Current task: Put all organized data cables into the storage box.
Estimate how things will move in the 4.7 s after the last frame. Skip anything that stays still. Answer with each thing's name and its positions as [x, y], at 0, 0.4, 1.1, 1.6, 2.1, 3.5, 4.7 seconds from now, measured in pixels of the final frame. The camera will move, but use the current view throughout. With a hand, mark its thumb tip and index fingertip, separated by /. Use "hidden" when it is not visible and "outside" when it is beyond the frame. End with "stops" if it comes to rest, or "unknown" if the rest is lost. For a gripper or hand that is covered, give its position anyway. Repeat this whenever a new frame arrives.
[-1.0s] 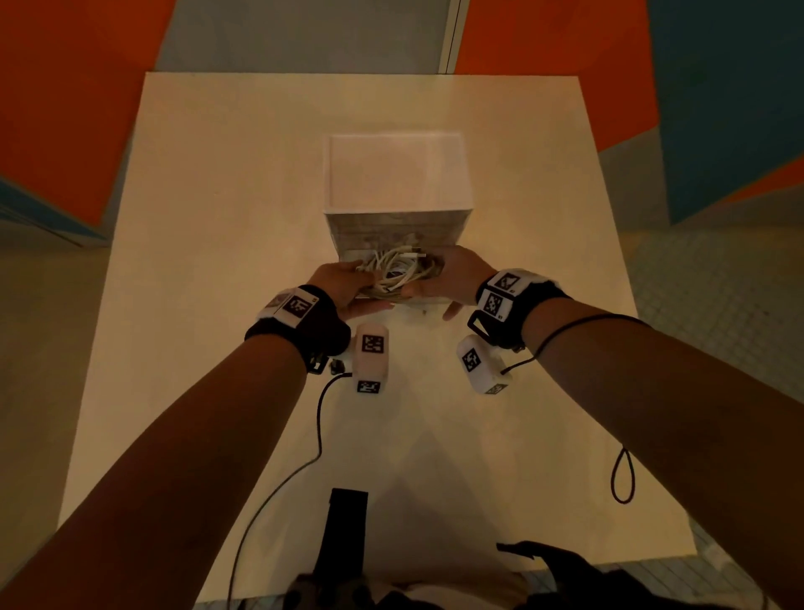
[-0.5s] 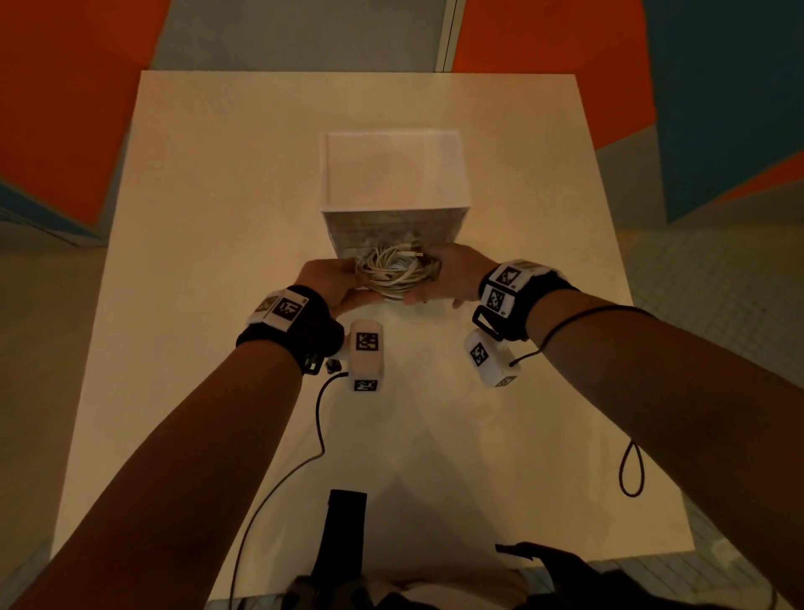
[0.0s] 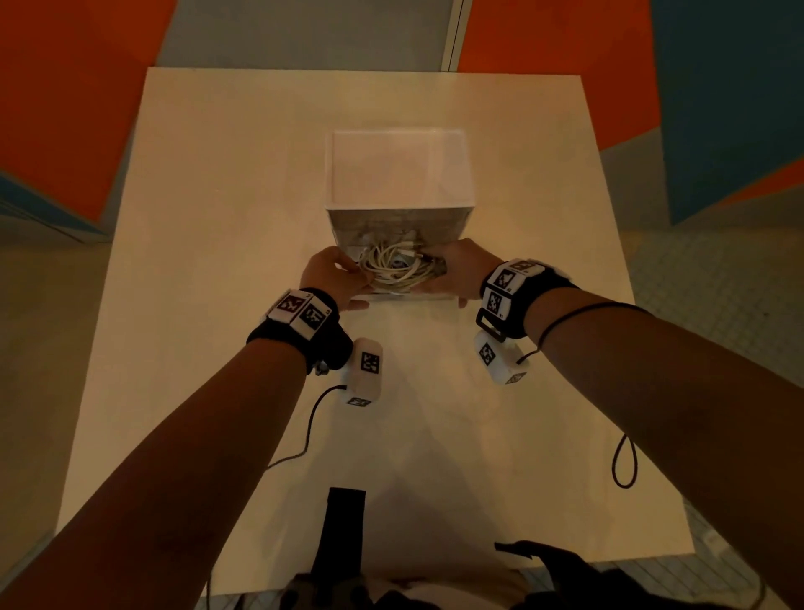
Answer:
bundle of coiled white data cables: [398, 267] [398, 267] [397, 264] [395, 264] [394, 255] stops
left hand: [370, 273]/[356, 271] [364, 272]/[359, 274] [383, 286]/[382, 276] [387, 282]/[390, 282] [388, 274]/[388, 278] [364, 301]/[377, 280] [375, 278]/[343, 262]
right hand: [414, 284]/[413, 257] [413, 288]/[415, 255] [414, 283]/[432, 283] [417, 279]/[423, 270] [408, 275]/[415, 277] [405, 274]/[400, 277] [406, 271]/[398, 257]

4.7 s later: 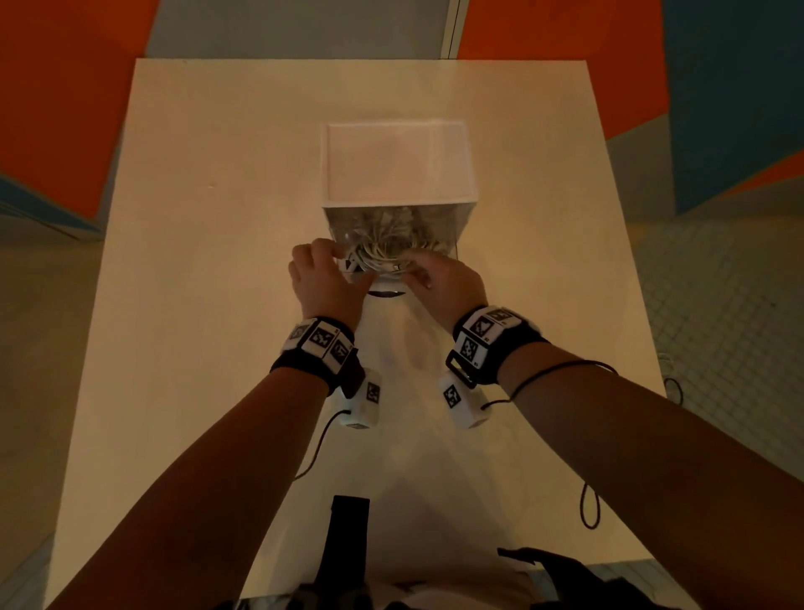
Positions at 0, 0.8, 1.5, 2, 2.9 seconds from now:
bundle of coiled white data cables: [388, 252] [390, 243] [391, 240] [392, 236] [393, 233]
clear plastic storage box drawer: [397, 263] [396, 255] [396, 246] [397, 243] [398, 237]
left hand: [374, 276]/[342, 260] [365, 266]/[332, 241] [366, 254]/[337, 224] [363, 255]/[336, 221] [381, 247]/[336, 218]
right hand: [407, 269]/[398, 254] [401, 257]/[489, 222] [420, 254]/[457, 218] [386, 240]/[477, 211] [405, 248]/[461, 210]

